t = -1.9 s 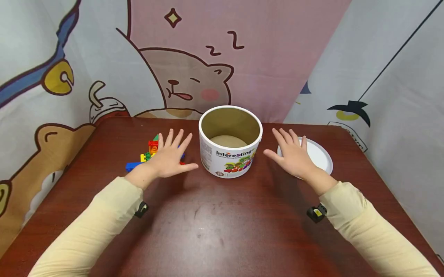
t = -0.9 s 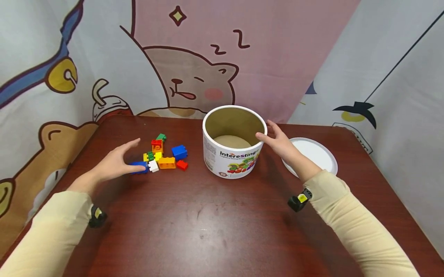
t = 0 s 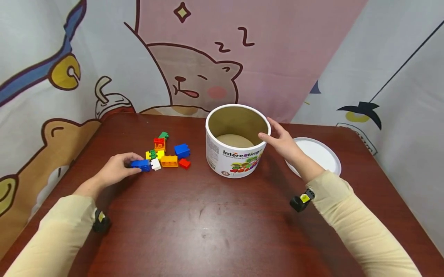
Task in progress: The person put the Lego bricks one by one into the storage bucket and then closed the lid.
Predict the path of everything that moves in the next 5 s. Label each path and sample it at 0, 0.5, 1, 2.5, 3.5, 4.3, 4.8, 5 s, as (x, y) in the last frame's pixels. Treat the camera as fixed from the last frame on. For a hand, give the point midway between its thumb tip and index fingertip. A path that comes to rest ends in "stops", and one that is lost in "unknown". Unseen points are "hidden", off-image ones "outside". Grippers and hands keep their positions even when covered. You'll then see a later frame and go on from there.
long blue brick: (141, 165) (138, 158) (146, 145) (216, 116) hidden (232, 142) stops
left hand: (146, 166) (144, 157) (152, 144) (223, 114) (238, 117) (160, 131) (150, 151) (153, 153)

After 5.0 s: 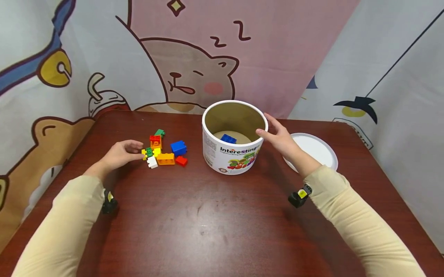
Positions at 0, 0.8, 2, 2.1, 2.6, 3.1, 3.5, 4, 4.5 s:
small yellow brick: (144, 154) (142, 148) (167, 116) (174, 113) (205, 109) (229, 115) (230, 139) hidden hidden
left hand: (148, 151) (148, 147) (174, 115) (180, 113) (212, 109) (235, 115) (242, 116) (198, 114) (158, 133)

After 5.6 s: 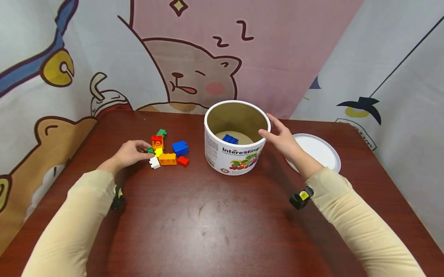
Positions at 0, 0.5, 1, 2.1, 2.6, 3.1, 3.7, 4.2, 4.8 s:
small green brick: (151, 150) (146, 144) (150, 135) (210, 106) (235, 111) hidden hidden hidden hidden
left hand: (156, 153) (153, 146) (156, 136) (216, 107) (240, 113) (223, 113) (169, 125) (157, 134) (159, 139)

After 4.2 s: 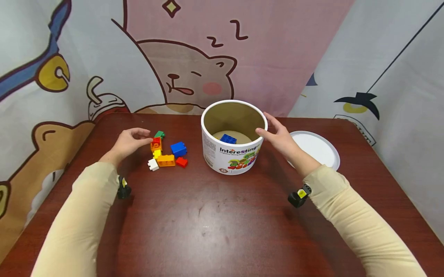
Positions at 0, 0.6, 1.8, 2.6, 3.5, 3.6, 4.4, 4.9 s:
flat red brick: (156, 140) (155, 140) (154, 124) (190, 113) (233, 119) (234, 123) hidden hidden
left hand: (155, 136) (156, 140) (156, 125) (193, 113) (235, 119) (235, 118) (170, 123) (159, 137)

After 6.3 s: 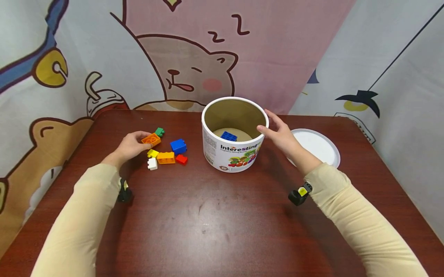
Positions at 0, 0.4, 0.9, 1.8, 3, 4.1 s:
long orange brick: (151, 140) (150, 134) (154, 125) (189, 112) (227, 115) hidden
left hand: (155, 140) (154, 134) (158, 123) (194, 110) (232, 114) (188, 121)

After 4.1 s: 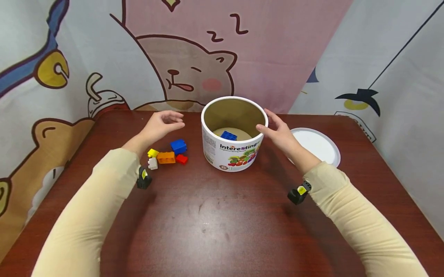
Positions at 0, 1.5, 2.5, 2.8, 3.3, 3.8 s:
square blue brick: (179, 146) (178, 142) (171, 124) (174, 119) (191, 113) (212, 112)
left hand: (188, 121) (184, 140) (177, 120) (181, 114) (198, 108) (218, 109)

